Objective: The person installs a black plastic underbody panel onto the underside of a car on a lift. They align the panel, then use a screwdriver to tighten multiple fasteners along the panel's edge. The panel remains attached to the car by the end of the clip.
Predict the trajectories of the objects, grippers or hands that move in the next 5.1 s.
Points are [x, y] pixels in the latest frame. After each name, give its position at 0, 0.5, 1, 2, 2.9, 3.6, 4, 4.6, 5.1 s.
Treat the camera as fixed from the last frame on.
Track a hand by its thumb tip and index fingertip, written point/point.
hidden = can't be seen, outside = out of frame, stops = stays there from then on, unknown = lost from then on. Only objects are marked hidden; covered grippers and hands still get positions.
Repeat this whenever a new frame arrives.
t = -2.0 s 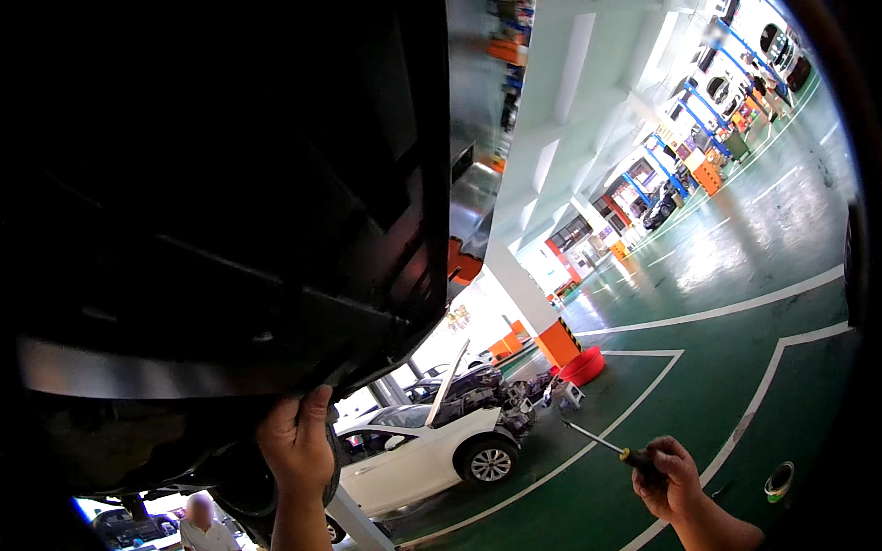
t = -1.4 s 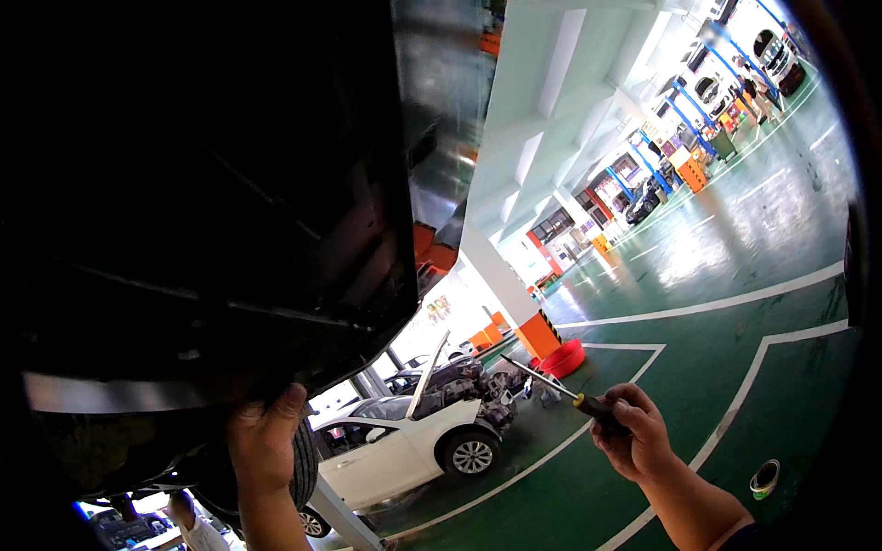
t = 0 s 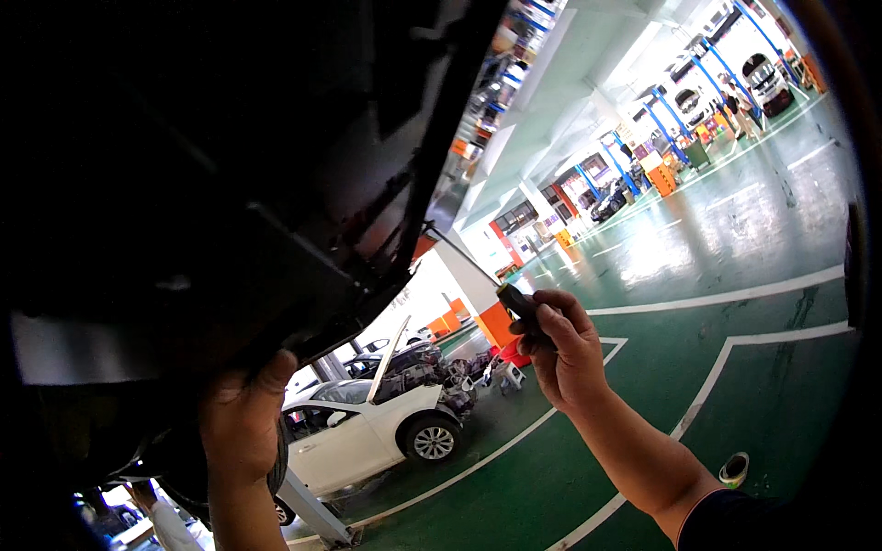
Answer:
screwdriver with black and yellow handle: [504, 291] [513, 282] [520, 276] [491, 295] [491, 298] [485, 299] [492, 291] [495, 339] [495, 317]
black plastic underbody panel: [227, 186] [210, 197] [236, 192] [205, 154] [151, 93] [165, 112] [171, 122] [188, 146] [238, 204]
left hand: [287, 349]/[283, 389] [292, 346]/[294, 390] [305, 341]/[307, 376] [258, 351]/[247, 414] [286, 344]/[279, 393] [295, 356]/[283, 345] [301, 349]/[295, 357] [282, 384]/[253, 375] [322, 419]/[306, 403]
right hand: [546, 309]/[536, 295] [552, 299]/[546, 283] [555, 298]/[550, 277] [509, 334]/[518, 304] [535, 326]/[541, 304] [535, 321]/[529, 305] [537, 316]/[530, 305] [443, 253]/[434, 255] [432, 229]/[429, 251]

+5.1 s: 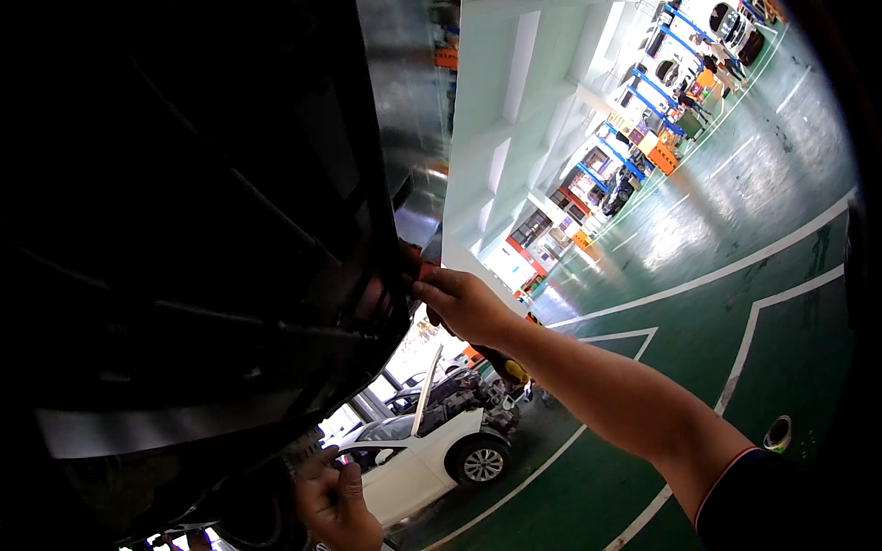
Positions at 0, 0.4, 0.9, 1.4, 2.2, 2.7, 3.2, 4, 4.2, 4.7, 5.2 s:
screwdriver with black and yellow handle: [487, 351] [483, 356] [531, 506] [565, 550] outside [597, 536] hidden hidden hidden hidden [485, 295]
black plastic underbody panel: [207, 234] [207, 234] [207, 234] [207, 234] [207, 234] [207, 234] [207, 234] [299, 312] [279, 317] [280, 326] [292, 311]
left hand: [346, 454]/[332, 443] [372, 474]/[362, 464] [490, 501]/[498, 493] outside outside [563, 520]/[569, 525] [349, 463]/[325, 442] [345, 386]/[335, 415] [326, 400]/[315, 418] [318, 410]/[300, 409] [280, 424]/[282, 428]
right hand: [418, 285]/[421, 303] [420, 284]/[424, 300] [509, 489]/[507, 499] outside outside [589, 536]/[580, 517] [536, 377]/[491, 353] [503, 293]/[451, 296] [493, 303]/[449, 302] [506, 292]/[461, 297] [481, 308]/[446, 300]

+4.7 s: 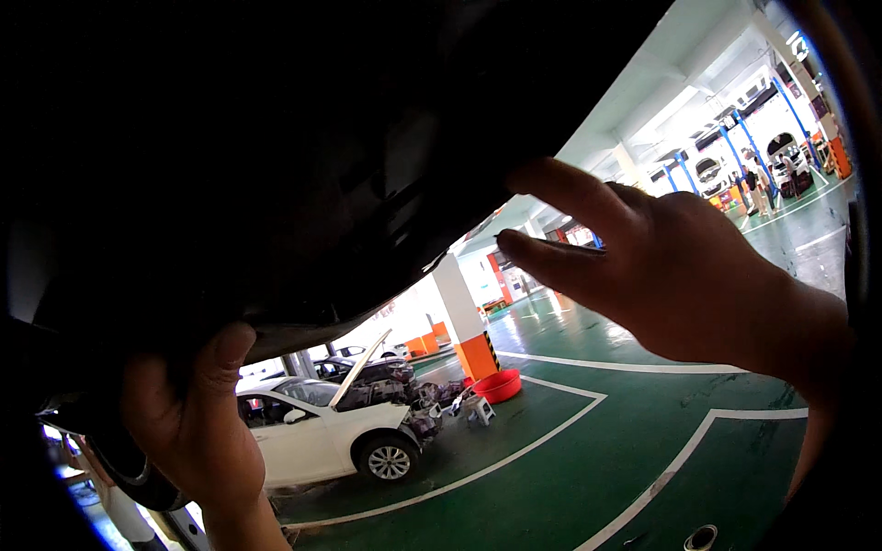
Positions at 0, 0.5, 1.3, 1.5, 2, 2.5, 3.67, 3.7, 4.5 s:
screwdriver with black and yellow handle: hidden [582, 249] [539, 269] [529, 274] [506, 283] [513, 270] [564, 377] [561, 375] hidden
black plastic underbody panel: [241, 158] [247, 159] [223, 170] [224, 164] [217, 167] [220, 174] [246, 160] [245, 160] [265, 156]
left hand: [235, 335]/[209, 322] [167, 333]/[173, 343] [251, 364]/[230, 313] [271, 350]/[252, 310] [272, 349]/[255, 308] [272, 354]/[251, 311] [294, 353]/[276, 336] [295, 352]/[278, 329] [304, 344]/[296, 320]
right hand: [599, 262]/[540, 242] [563, 269]/[523, 235] [572, 266]/[505, 221] [555, 297]/[501, 237] [505, 304]/[481, 222] [503, 281]/[482, 215] [482, 247]/[478, 252] [481, 245]/[477, 251] [473, 241]/[467, 249]

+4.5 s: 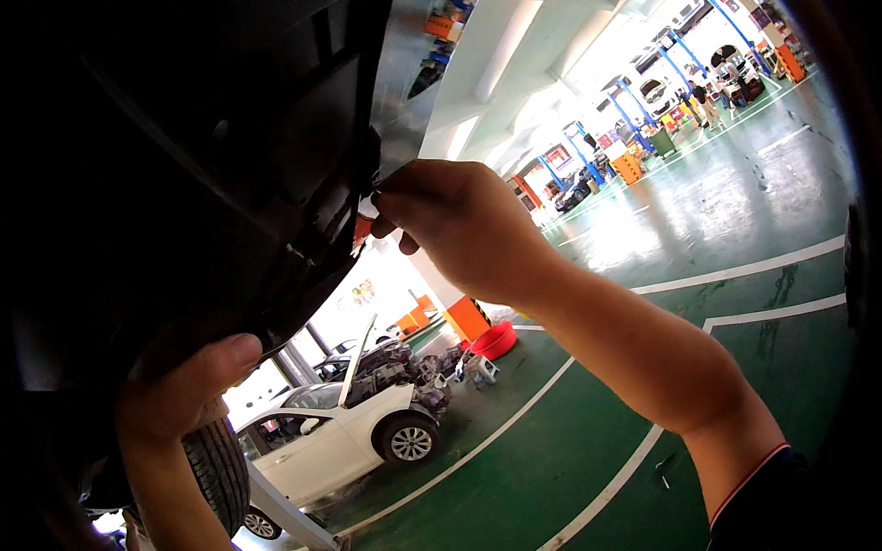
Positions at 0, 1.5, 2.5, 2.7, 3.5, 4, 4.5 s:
black plastic underbody panel: [193, 179] [121, 194] [160, 184] [160, 186] [159, 180] [163, 179] [172, 178]
left hand: [250, 346]/[243, 325] [258, 334]/[267, 310] [184, 383]/[151, 325] [186, 384]/[150, 325] [233, 359]/[228, 340] [239, 367]/[225, 331] [242, 356]/[230, 339]
right hand: [389, 200]/[389, 210] [400, 179]/[403, 190] [380, 184]/[391, 196] [380, 181]/[390, 183] [379, 187]/[384, 197] [385, 181]/[377, 199] [378, 190]/[379, 207]

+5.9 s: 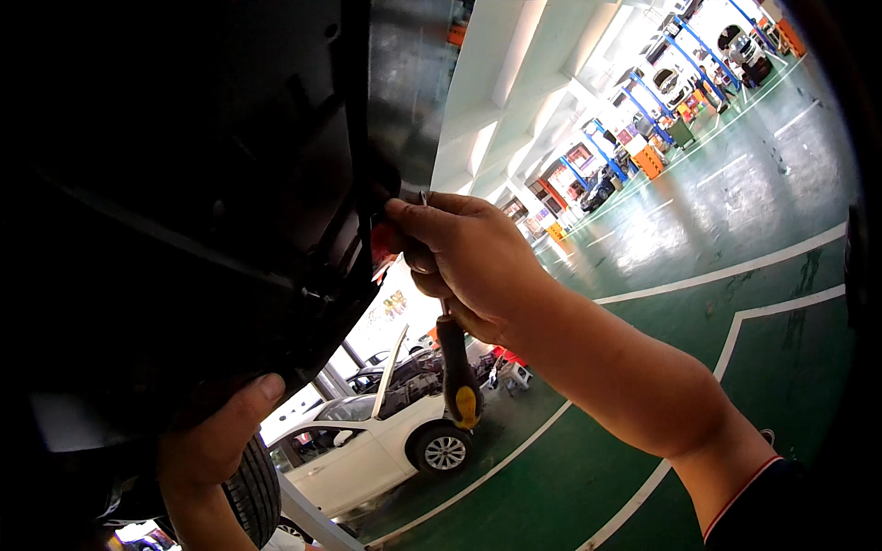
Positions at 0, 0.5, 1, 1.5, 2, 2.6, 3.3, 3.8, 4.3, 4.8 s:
screwdriver with black and yellow handle: [448, 321] [461, 324] [474, 326] outside [620, 466] [475, 308] [478, 303] [467, 296] [473, 295] [450, 306]
black plastic underbody panel: [200, 220] [197, 211] [203, 222] [221, 232] [210, 229] [195, 234] [200, 232] [198, 230] [215, 227] [202, 237]
left hand: [271, 380]/[267, 373] [268, 381]/[262, 390] [262, 379]/[261, 390] [237, 383]/[229, 364] [241, 394]/[227, 363] [252, 398]/[235, 365] [256, 394]/[240, 370] [245, 390]/[231, 361] [258, 381]/[245, 348] [242, 391]/[220, 346]
right hand: [399, 203]/[388, 233] [399, 215]/[414, 209] [409, 230]/[407, 247] [629, 549]/outside [622, 495]/[615, 489] [497, 367]/[490, 315] [498, 359]/[494, 307] [524, 335]/[507, 326] [554, 325]/[525, 312] [519, 324]/[484, 326]

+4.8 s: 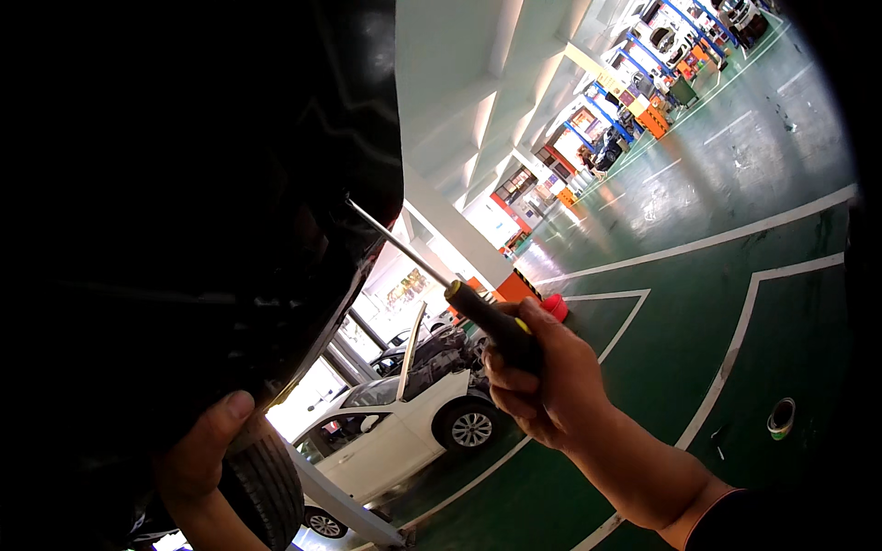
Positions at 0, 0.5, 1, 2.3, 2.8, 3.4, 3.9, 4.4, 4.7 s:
screwdriver with black and yellow handle: [455, 291] [447, 292] [444, 300] [443, 320] [450, 297] [733, 539] hidden hidden hidden
black plastic underbody panel: [179, 248] [162, 232] [154, 234] [101, 243] [107, 229] hidden hidden hidden hidden
left hand: [237, 407]/[212, 361] [229, 407]/[205, 357] [225, 407]/[209, 361] [203, 435]/[188, 411] outside unknown
right hand: [532, 306]/[494, 310] [522, 323]/[485, 316] [488, 361]/[480, 304] [470, 340]/[444, 308] [496, 298]/[445, 311] unknown

